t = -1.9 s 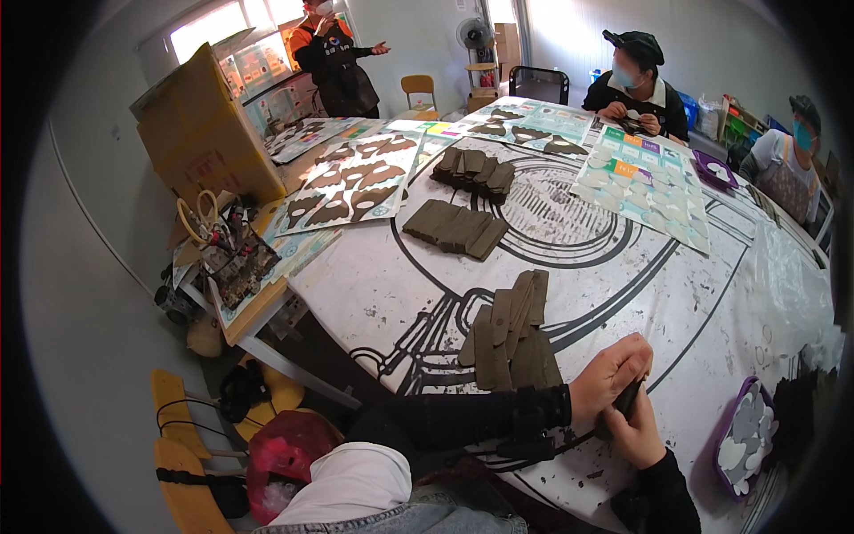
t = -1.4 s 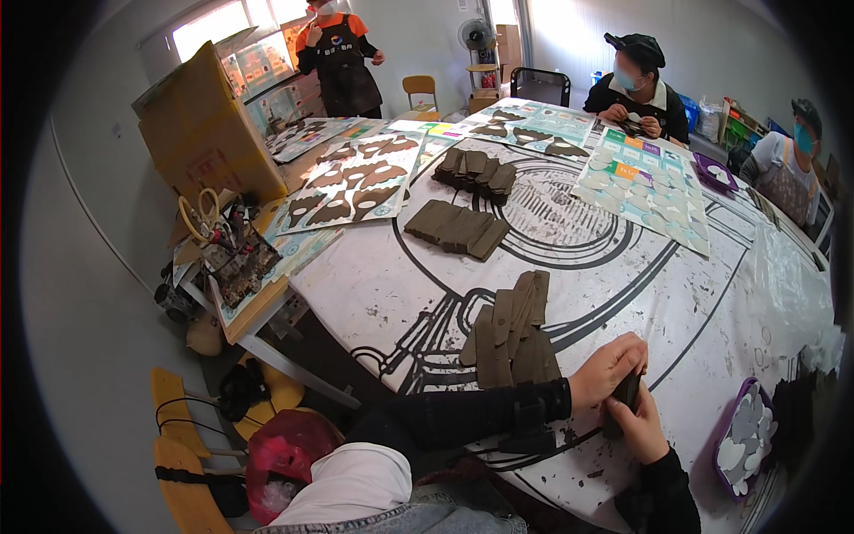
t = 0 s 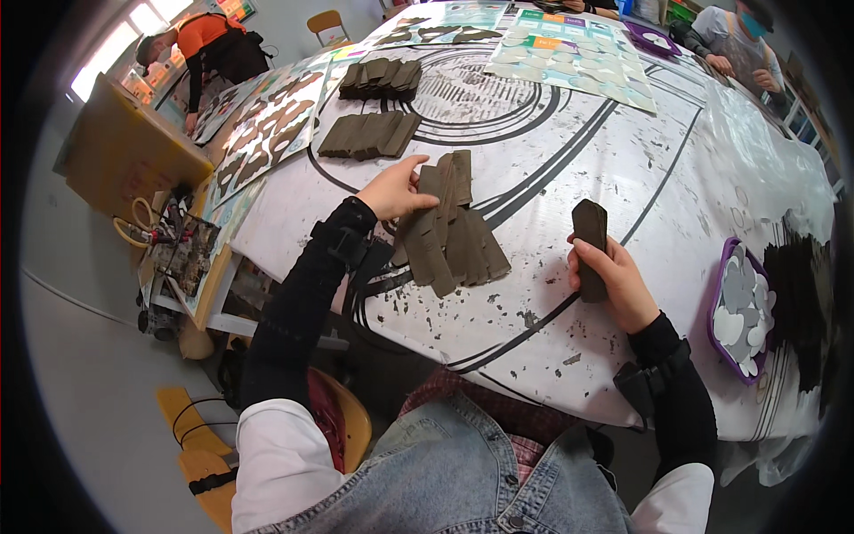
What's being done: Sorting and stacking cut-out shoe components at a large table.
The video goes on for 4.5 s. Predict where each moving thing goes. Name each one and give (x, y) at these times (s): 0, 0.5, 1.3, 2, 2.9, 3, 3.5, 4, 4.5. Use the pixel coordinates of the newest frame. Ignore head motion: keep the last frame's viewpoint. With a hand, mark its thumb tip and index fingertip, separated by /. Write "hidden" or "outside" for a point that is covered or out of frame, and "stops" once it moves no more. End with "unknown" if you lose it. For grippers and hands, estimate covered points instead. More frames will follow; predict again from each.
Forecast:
small bunch of dark olive fabric strips: (431, 188) (436, 174) (430, 179) (441, 179) (513, 166) (575, 209) (603, 258) hidden hidden
pair of dark olive fabric strips: (462, 176) (462, 176) (462, 176) (462, 176) (462, 176) (462, 176) (462, 176) (466, 167) (487, 150)
left hand: (435, 203)/(428, 161) (415, 187)/(405, 184) (420, 183)/(416, 171) (444, 194)/(428, 170) (482, 171)/(482, 150) (546, 212)/(550, 190) (556, 232)/(566, 211) (472, 182)/(453, 156) (463, 150)/(476, 145)

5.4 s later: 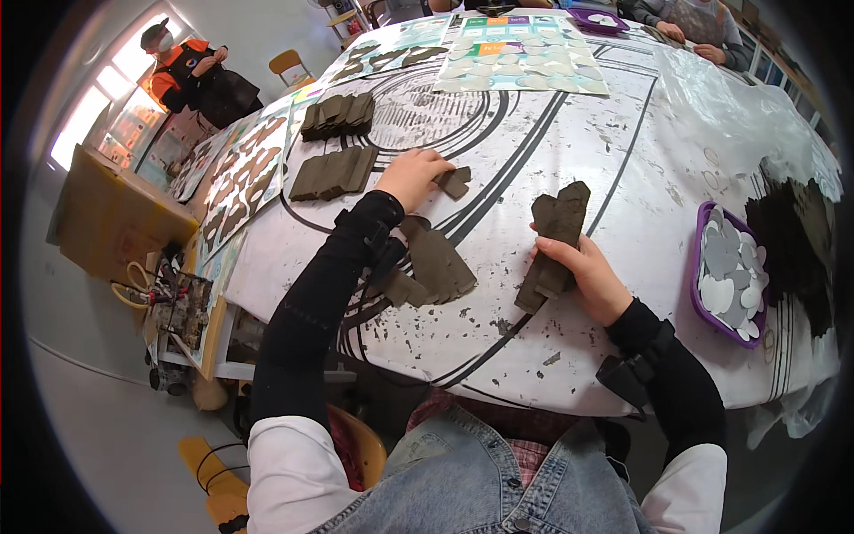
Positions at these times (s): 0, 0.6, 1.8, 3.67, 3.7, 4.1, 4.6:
stack of dark olive fabric strips: (555, 244) (557, 246) (553, 268) (542, 248) stops
left hand: (441, 191)/(449, 174) (432, 188)/(419, 176) (535, 248)/(563, 227) (517, 266)/(531, 217) (514, 265)/(526, 214) (521, 275)/(539, 217) (527, 270)/(538, 204)
right hand: (543, 240)/(536, 235) (544, 239)/(539, 237) (569, 234)/(524, 253) (570, 287)/(586, 206) (570, 289)/(588, 205) (557, 270)/(575, 203) (574, 246)/(571, 224)

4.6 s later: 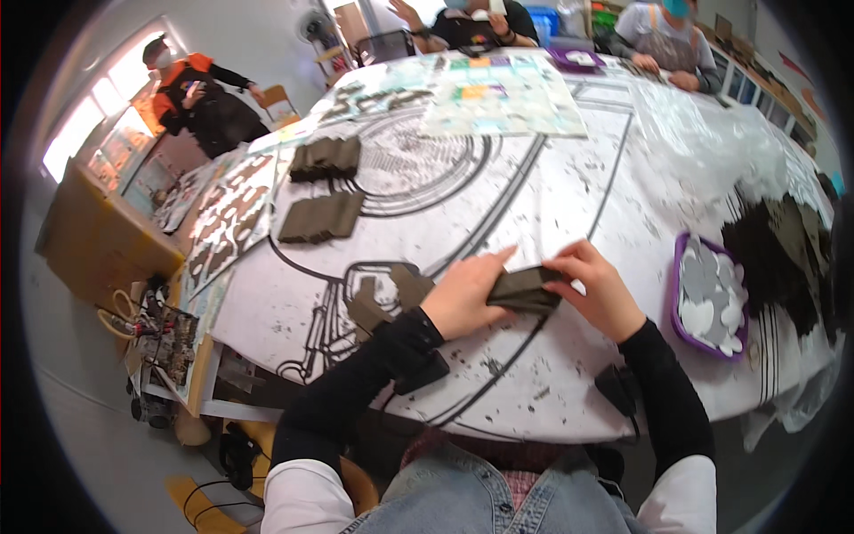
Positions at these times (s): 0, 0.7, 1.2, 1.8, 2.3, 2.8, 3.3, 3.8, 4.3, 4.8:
stack of dark olive fabric strips: (522, 288) (524, 291) (529, 291) (533, 285) (526, 284) (529, 282) (542, 283) (532, 283) (529, 273) (528, 280)
single dark olive fabric strip: (528, 278) (556, 239) (534, 281) hidden hidden hidden hidden hidden hidden hidden
left hand: (507, 311)/(515, 247) (514, 311)/(527, 268) (520, 304)/(529, 251) (529, 302)/(524, 244) (335, 161)/(296, 135) (518, 272)/(498, 233) (534, 280)/(529, 248) (533, 303)/(527, 259) (528, 293)/(517, 247) (521, 301)/(519, 252)
right hand: (551, 285)/(548, 264) (591, 247)/(585, 240) (557, 293)/(553, 271) (545, 315)/(543, 261) (543, 305)/(538, 263) (539, 302)/(535, 262) (544, 315)/(552, 257) (538, 305)/(540, 254) (540, 305)/(576, 236) (537, 310)/(547, 244)

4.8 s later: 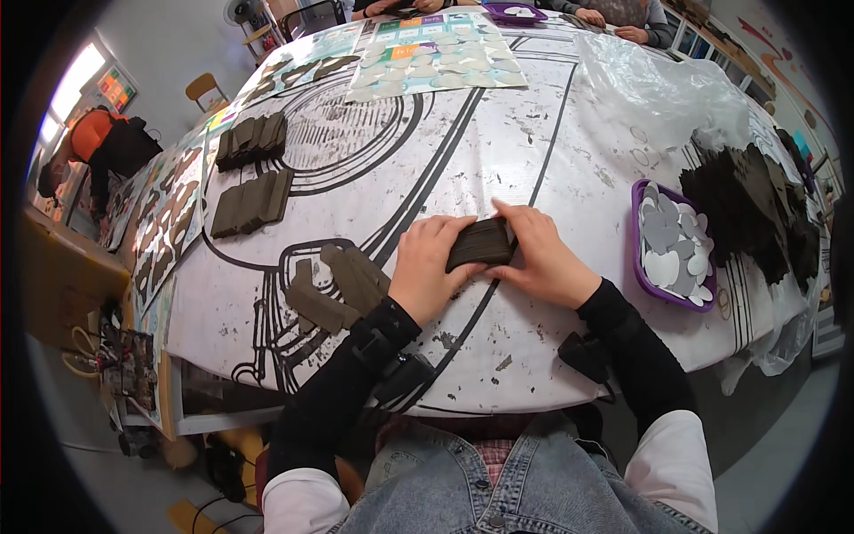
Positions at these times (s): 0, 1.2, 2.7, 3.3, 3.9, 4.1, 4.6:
left hand: (475, 266)/(467, 214) (481, 254)/(464, 210) (490, 256)/(480, 218) (491, 261)/(484, 220) (487, 266)/(483, 220) (489, 278)/(486, 231) (393, 205)/(437, 195)
right hand: (493, 274)/(497, 202) (479, 281)/(500, 200) (491, 521)/(422, 469) (494, 274)/(501, 203) (494, 277)/(505, 200) (504, 278)/(491, 226) (497, 272)/(489, 226)

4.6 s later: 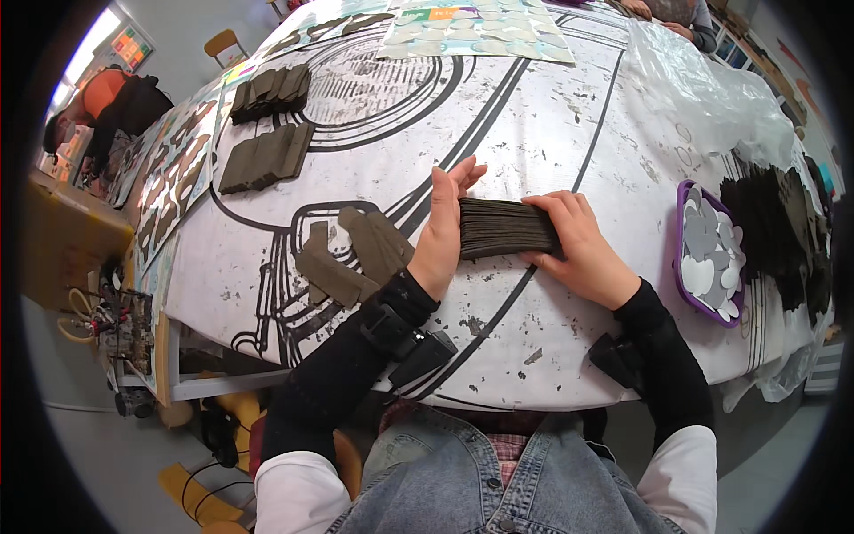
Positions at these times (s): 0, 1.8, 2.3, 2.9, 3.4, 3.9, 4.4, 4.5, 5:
stack of dark olive fabric strips: (506, 228) (514, 221) (521, 221) (526, 218) (450, 228) (392, 156) (397, 140) stops
left hand: (430, 169)/(475, 163) (473, 250)/(496, 190) (486, 251)/(497, 184) (499, 244)/(500, 195) (437, 253)/(431, 192) (296, 181)/(311, 159) (298, 178)/(308, 166) stops
right hand: (532, 255)/(530, 204) (542, 242)/(559, 185) (531, 252)/(560, 186) (548, 239)/(556, 201) (484, 259)/(464, 184) (378, 175)/(398, 152) (384, 142)/(396, 154) stops

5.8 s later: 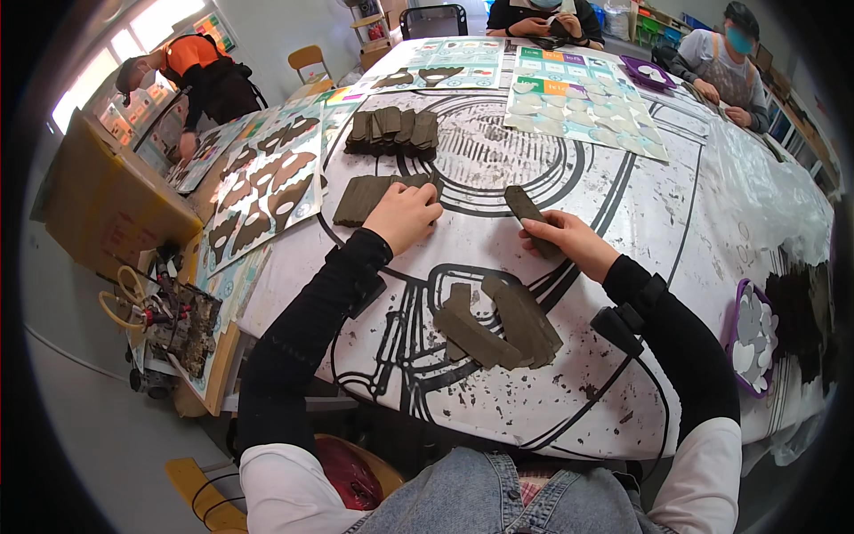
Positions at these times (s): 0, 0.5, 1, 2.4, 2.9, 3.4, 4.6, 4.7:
stack of dark olive fabric strips: (531, 219) (529, 220) (530, 219) (450, 185) (481, 186) (503, 192) (549, 204) (549, 205)
single dark olive fabric strip: hidden hidden hidden (437, 198) (451, 207) stops
left hand: (425, 227)/(431, 217) (419, 224)/(430, 211) (416, 223)/(426, 211) (417, 215)/(420, 209) (425, 225)/(427, 196) (413, 225)/(418, 210) outside outside
right hand: (526, 220)/(527, 234) (525, 222)/(524, 230) (527, 219)/(524, 230) (439, 176)/(436, 192) (473, 180)/(473, 198) (494, 194)/(507, 198) (551, 221)/(566, 188) (549, 222)/(566, 187)

